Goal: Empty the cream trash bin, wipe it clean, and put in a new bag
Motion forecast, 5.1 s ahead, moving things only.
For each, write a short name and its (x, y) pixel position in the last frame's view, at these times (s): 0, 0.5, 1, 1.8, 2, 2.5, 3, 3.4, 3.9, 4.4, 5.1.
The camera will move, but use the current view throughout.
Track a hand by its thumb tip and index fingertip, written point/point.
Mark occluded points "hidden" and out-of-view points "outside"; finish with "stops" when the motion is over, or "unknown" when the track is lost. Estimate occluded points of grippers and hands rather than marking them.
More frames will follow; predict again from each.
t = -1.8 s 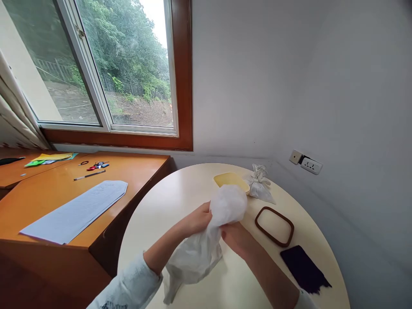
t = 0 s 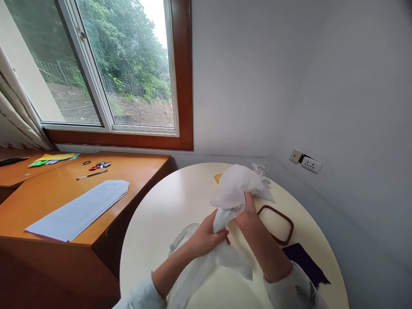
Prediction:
empty white plastic bag: (216, 230) (173, 221) (159, 211) (164, 214) stops
cream trash bin: (218, 179) (218, 179) (218, 179) (230, 194) (227, 196) (222, 199) (220, 200) (219, 201) (219, 201) (220, 202) (218, 193)
white plastic bag with paper trash: (263, 183) (263, 183) (263, 183) (263, 183) (263, 183) (263, 183) (263, 183) (263, 183) (263, 183) (255, 181) (262, 184)
left hand: (231, 234)/(232, 215) (178, 224)/(190, 208) (179, 201)/(180, 190) (224, 215)/(216, 194) (224, 215)/(216, 194) (220, 216)/(210, 199) (214, 214)/(207, 202) (212, 215)/(204, 203) (211, 214)/(203, 203) (212, 215)/(203, 206) (224, 222)/(224, 209)

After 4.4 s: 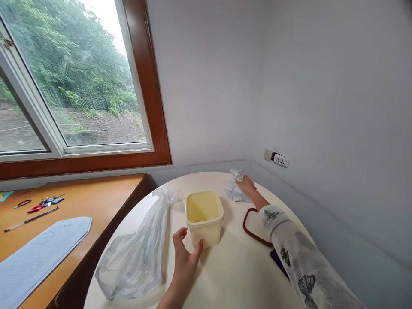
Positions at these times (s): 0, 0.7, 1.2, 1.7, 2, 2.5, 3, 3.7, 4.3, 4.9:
cream trash bin: (205, 220) (202, 211) (200, 206) stops
white plastic bag with paper trash: (237, 187) (243, 192) (229, 253) (220, 268) (218, 266) (216, 262) (219, 263) (218, 266) (218, 266) (220, 270)
left hand: (198, 238)/(186, 229) (212, 242)/(210, 227) (216, 245)/(219, 244) (219, 258)/(215, 256) (214, 247)/(209, 247) (208, 237)/(204, 242) (216, 247)/(220, 240) (217, 250)/(217, 247) (212, 242)/(210, 243) (217, 244)/(216, 249)
right hand: (237, 179)/(240, 176) (250, 181)/(248, 178) (232, 232)/(235, 228) (219, 264)/(219, 220) (220, 248)/(214, 243) (226, 250)/(217, 247) (225, 249)/(220, 249) (225, 250)/(216, 251) (221, 254)/(217, 238) (227, 252)/(226, 254)

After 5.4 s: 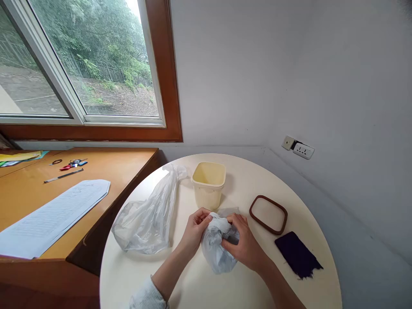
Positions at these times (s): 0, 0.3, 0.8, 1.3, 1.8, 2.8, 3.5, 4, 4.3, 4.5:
white plastic bag with paper trash: (220, 241) (220, 246) (220, 244) (220, 242) (223, 245) (223, 235) (229, 239) (236, 157) (211, 165) (210, 169)
left hand: (215, 215)/(213, 219) (220, 220)/(219, 225) (217, 216)/(212, 225) (217, 219)/(211, 226) (224, 225)/(217, 223) (206, 214)/(203, 214) (209, 217)/(209, 222) (210, 219)/(212, 219) (207, 217)/(208, 217) (207, 217)/(208, 217)
right hand: (224, 239)/(225, 232) (227, 235)/(227, 236) (226, 234)/(228, 236) (227, 233)/(229, 233) (232, 229)/(234, 232) (234, 227)/(235, 218) (249, 215)/(249, 212) (255, 134)/(260, 136) (224, 142)/(229, 144) (220, 150)/(222, 150)

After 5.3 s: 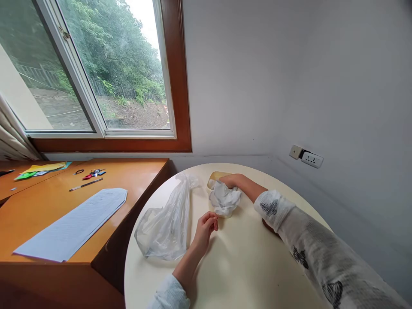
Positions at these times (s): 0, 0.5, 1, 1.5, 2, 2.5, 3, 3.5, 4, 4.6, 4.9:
cream trash bin: (219, 191) (219, 191) (224, 198) (238, 219) (247, 230) stops
white plastic bag with paper trash: (224, 198) (226, 198) (228, 204) (217, 221) (231, 228) (247, 195) (224, 172) (240, 180) (228, 183) (226, 191) (226, 195)
left hand: (217, 218)/(217, 220) (214, 215)/(214, 214) (221, 212)/(207, 195) (215, 226)/(207, 201) (222, 221)/(226, 229) (236, 194)/(235, 191) (217, 158)/(225, 161) (223, 182)/(221, 181) (228, 187)/(221, 189) (217, 186)/(210, 194) unknown
right hand: (222, 193)/(221, 190) (226, 177)/(222, 174) (240, 184)/(233, 181) (249, 214)/(242, 204) (244, 255)/(236, 216) (259, 181)/(257, 181) (234, 184)/(236, 177) (231, 172)/(221, 169) (231, 168)/(226, 168) (238, 172)/(233, 169) (228, 177)/(225, 173)

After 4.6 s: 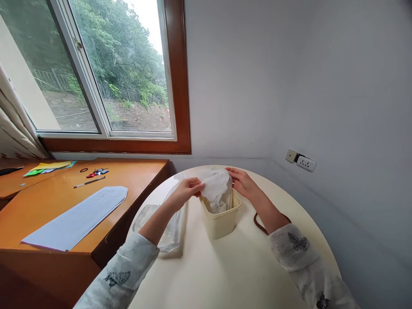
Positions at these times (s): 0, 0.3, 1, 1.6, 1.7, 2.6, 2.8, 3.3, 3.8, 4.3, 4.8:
white plastic bag with paper trash: (217, 189) (217, 192) (218, 188) (218, 183) (217, 184) (218, 201) (216, 202) (228, 203) (218, 229) (217, 225) (230, 246)
right hand: (228, 172)/(226, 169) (218, 176)/(217, 172) (228, 173)/(225, 176) (247, 168)/(245, 167) (244, 169)/(243, 166) (258, 207)/(252, 195) (263, 197)/(259, 195) (250, 200)/(247, 197) (264, 242)/(262, 237) (251, 254)/(241, 228) (263, 230)/(263, 224)

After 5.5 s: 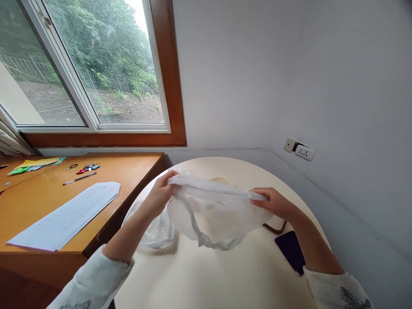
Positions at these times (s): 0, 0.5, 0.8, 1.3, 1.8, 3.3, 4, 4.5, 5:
white plastic bag with paper trash: (216, 210) (214, 201) (213, 206) (213, 207) (215, 212) (215, 218) stops
left hand: (181, 184)/(181, 183) (198, 180)/(193, 182) unknown
right hand: (253, 203)/(247, 199) (236, 184)/(237, 189) (234, 203)/(235, 204) (233, 220)/(237, 188) (246, 217)/(239, 216) (239, 206)/(243, 215) (230, 225)/(235, 225) (242, 212)/(241, 218) (246, 212)/(247, 218)

